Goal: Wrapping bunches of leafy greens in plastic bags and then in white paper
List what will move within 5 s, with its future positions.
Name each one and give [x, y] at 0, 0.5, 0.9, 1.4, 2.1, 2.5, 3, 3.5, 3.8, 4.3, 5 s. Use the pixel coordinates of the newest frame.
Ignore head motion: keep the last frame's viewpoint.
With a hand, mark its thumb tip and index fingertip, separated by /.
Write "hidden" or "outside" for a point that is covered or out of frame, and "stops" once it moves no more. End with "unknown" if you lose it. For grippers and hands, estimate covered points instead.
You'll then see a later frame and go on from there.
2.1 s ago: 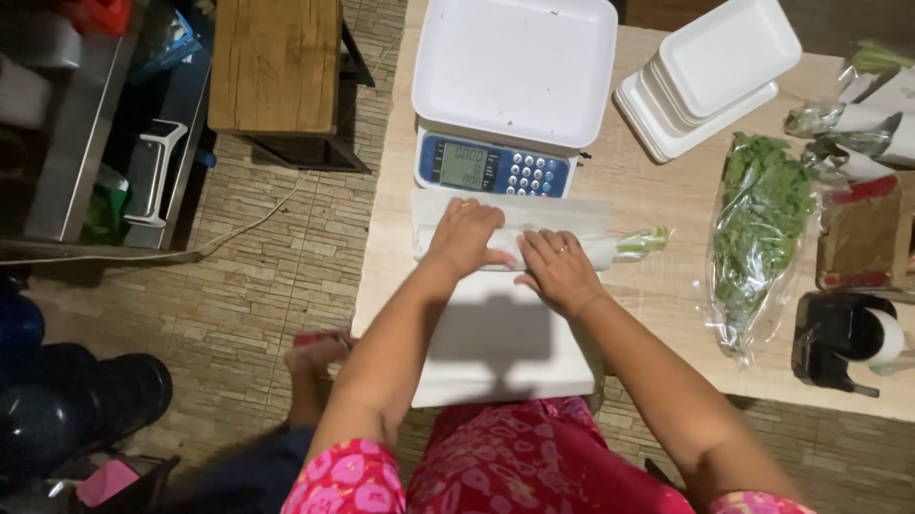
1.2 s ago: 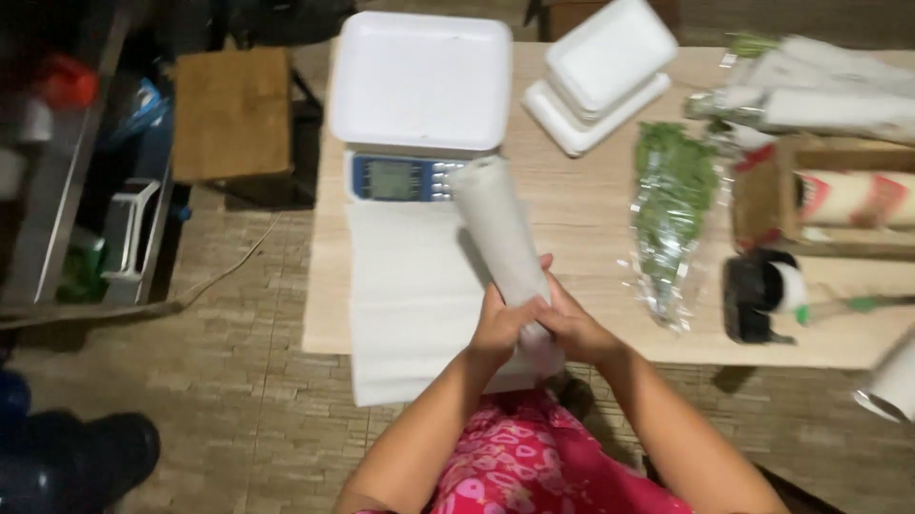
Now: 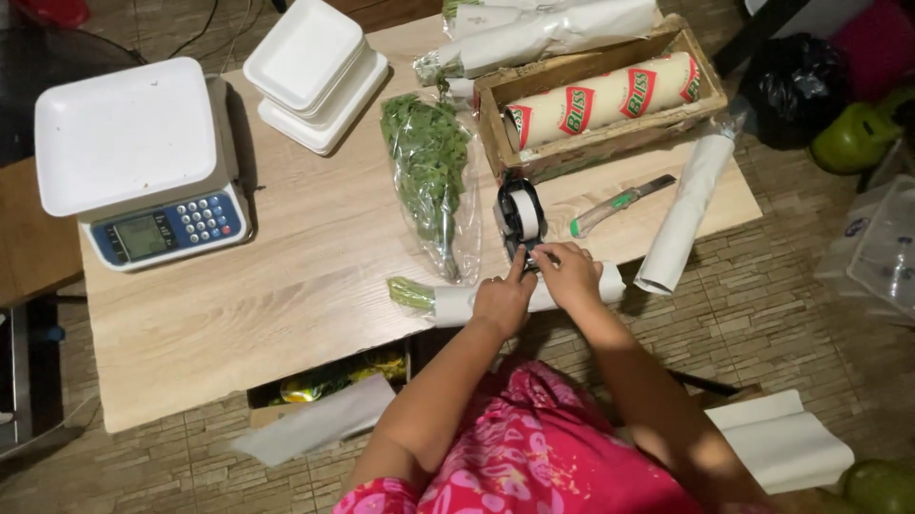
bunch of greens rolled in white paper: [512, 296] [510, 289] [526, 307] [549, 316] [515, 325] [529, 363] [516, 354] [506, 334] [520, 315] [546, 307] [624, 115]
left hand: [522, 309]/[526, 281] [524, 305]/[528, 273] [541, 331]/[537, 299] [550, 350]/[545, 327] [534, 354]/[534, 324] [540, 386]/[544, 363] [529, 373]/[534, 345] [524, 332]/[530, 333] [550, 330]/[549, 331] [545, 321]/[587, 327] [432, 467]/[422, 435]
right hand: [535, 252]/[538, 250] [596, 379]/[592, 383] [591, 378]/[585, 382] [550, 323]/[548, 334] [547, 279]/[545, 265] [545, 278]/[548, 266] [533, 277]/[533, 278] [535, 304]/[532, 303] [540, 327]/[531, 331] [585, 304]/[548, 352] [627, 86]/[632, 91]

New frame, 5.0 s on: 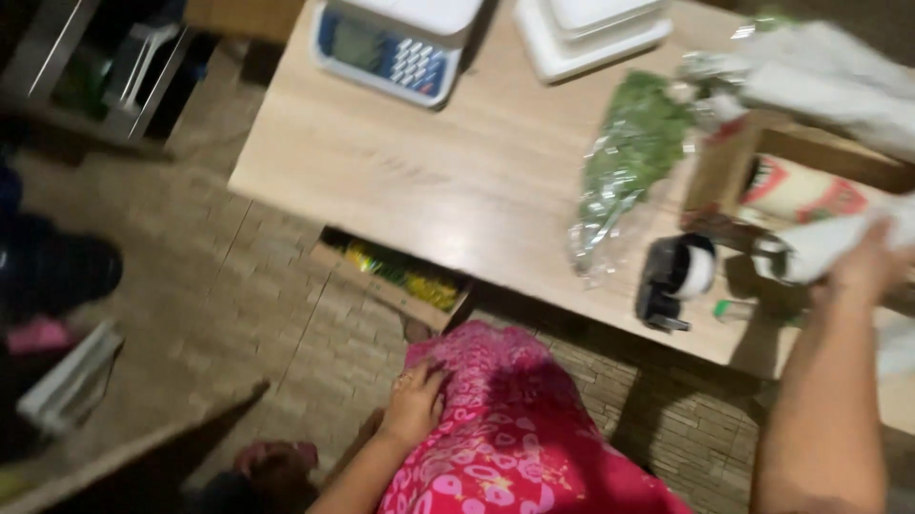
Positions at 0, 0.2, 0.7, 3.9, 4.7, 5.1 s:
bunch of greens rolled in white paper: [851, 240] hidden hidden hidden hidden [883, 229]
sheet of white wrapping paper: [71, 378] [71, 378] [71, 378] [20, 366] outside [124, 361]
left hand: [440, 399]/[450, 369] [445, 415]/[436, 420] [432, 438]/[436, 433] unknown

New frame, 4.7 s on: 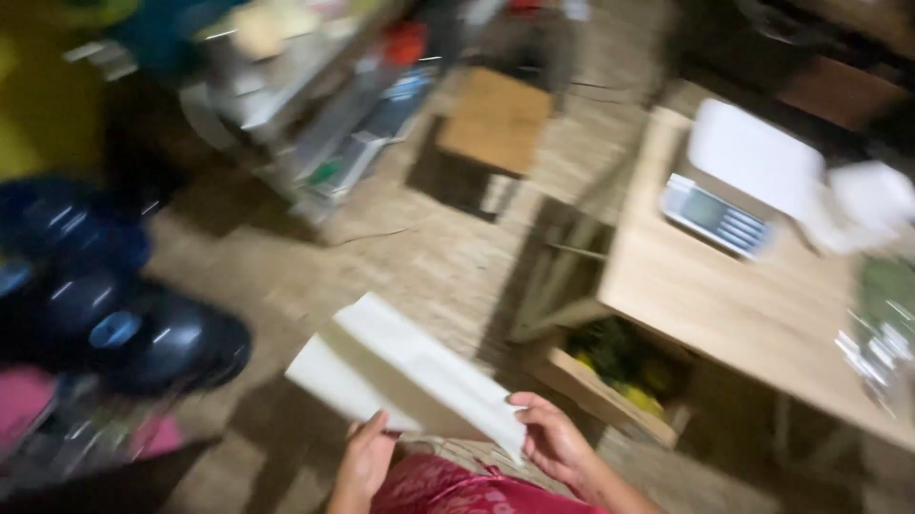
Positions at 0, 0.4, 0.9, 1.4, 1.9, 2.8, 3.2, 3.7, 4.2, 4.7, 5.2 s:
sheet of white wrapping paper: [407, 378] [664, 467] outside [914, 372] [783, 337] outside stops
leafy greens in clear plastic bag: [884, 331] [884, 331] [884, 331] [884, 331] [884, 331] outside outside outside outside outside outside
left hand: [387, 412]/[380, 414] [614, 483]/[609, 455] outside/[831, 490] [842, 373]/[809, 349] [718, 349]/[693, 327] outside/[886, 295] outside outside outside outside outside
right hand: [518, 417]/[514, 401] outside/[701, 507] outside [877, 456]/[858, 440] [868, 371]/[900, 371] outside outside outside outside outside outside

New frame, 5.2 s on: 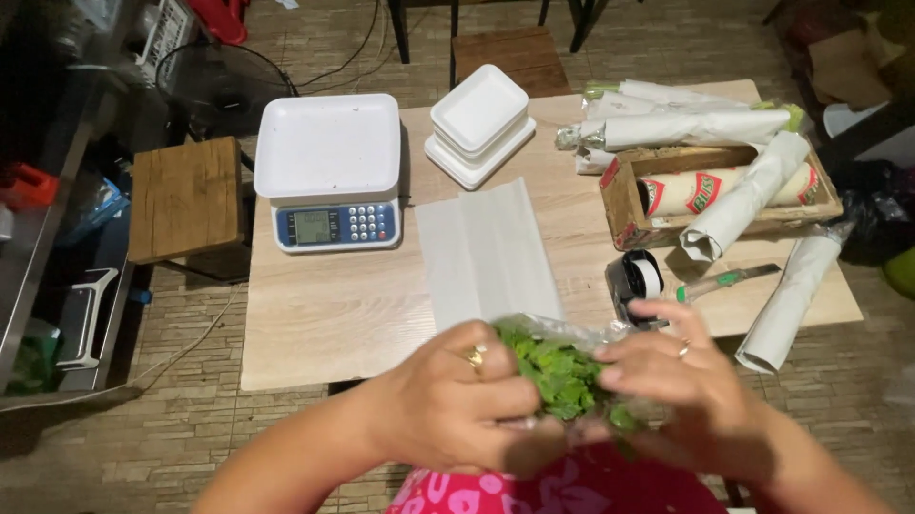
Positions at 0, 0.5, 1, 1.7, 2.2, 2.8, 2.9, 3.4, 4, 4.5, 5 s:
leafy greens in clear plastic bag: [558, 374] [558, 363] [548, 368] [556, 346] [567, 364] [527, 259] [553, 217] [538, 273] [530, 281] stops
left hand: [567, 436]/[555, 440] [524, 421]/[562, 427] [561, 436]/[558, 438] [515, 330]/[504, 342] [574, 399]/[559, 408] [497, 188]/[530, 158] [510, 166]/[542, 134] [499, 341]/[498, 344] [514, 330]/[499, 335] stops
right hand: [604, 422]/[605, 383] [594, 426]/[595, 408] [579, 446]/[573, 397] [617, 368]/[585, 351] [611, 421]/[593, 412] [612, 229]/[631, 201] [620, 195]/[630, 143] [555, 343]/[563, 344] [552, 335]/[566, 346] [642, 328]/[665, 325] [652, 304]/[651, 312]

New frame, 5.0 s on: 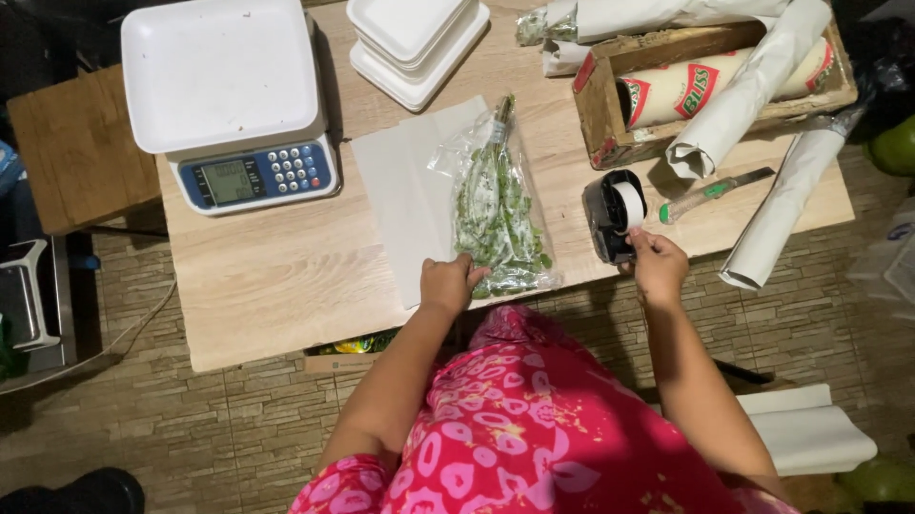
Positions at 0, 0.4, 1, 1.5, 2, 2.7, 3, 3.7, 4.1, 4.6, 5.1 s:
leafy greens in clear plastic bag: [497, 210] [498, 208] [495, 207] [490, 208] [495, 210] [500, 238] [509, 238] [484, 218] [473, 216] [490, 223] [487, 177]
left hand: [490, 272]/[467, 275] [490, 273]/[468, 275] [488, 271]/[467, 273] [486, 272]/[468, 275] [480, 278]/[451, 265] [470, 274]/[466, 247] [463, 269]/[480, 248] [444, 250]/[417, 231] [414, 222]/[410, 236] [408, 232]/[381, 217] [457, 286]/[423, 252]
right hand: [632, 230]/[630, 239] [643, 254]/[637, 263] [549, 283]/[561, 251] [492, 275]/[522, 206] [519, 259]/[551, 243] [520, 279]/[521, 246] [505, 264]/[465, 240] [464, 240]/[428, 200] [481, 255]/[433, 209] [481, 225]/[449, 217] [509, 195]/[465, 154]

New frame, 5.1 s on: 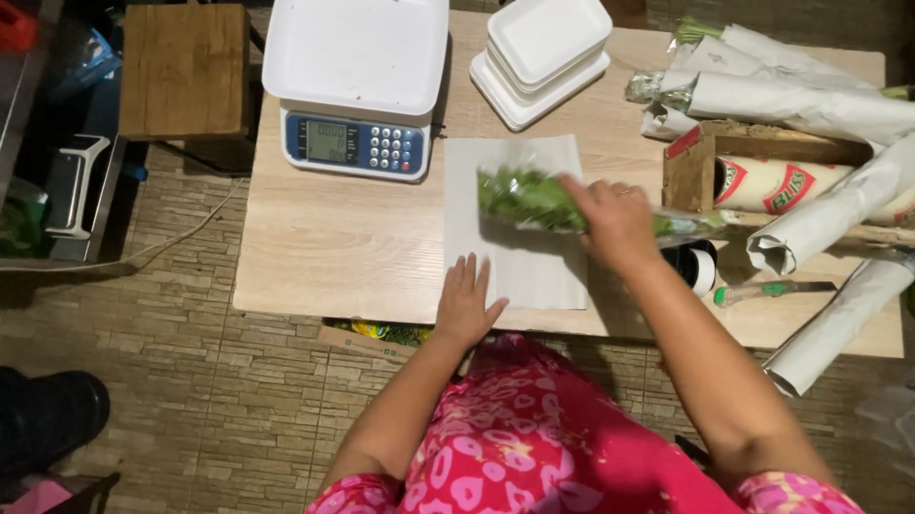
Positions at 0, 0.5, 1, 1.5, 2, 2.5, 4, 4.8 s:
sheet of white wrapping paper: [515, 228] [476, 248] [481, 248] [515, 238] [504, 239] [492, 261] [527, 228] [529, 222]
leafy greens in clear plastic bag: [572, 207] [662, 178] [740, 233] [841, 272] [887, 289] outside outside outside
left hand: [506, 300]/[483, 258] [484, 302]/[466, 294] [465, 288]/[464, 275] [601, 326]/[607, 289] [530, 317]/[551, 282] [529, 361]/[531, 295] [488, 316]/[512, 310] [487, 305]/[515, 290]
right hand: [585, 230]/[561, 180] [672, 239]/[726, 182] [717, 289]/[806, 258] [781, 316]/[911, 309] [815, 324]/outside [874, 345]/outside [872, 365]/outside outside

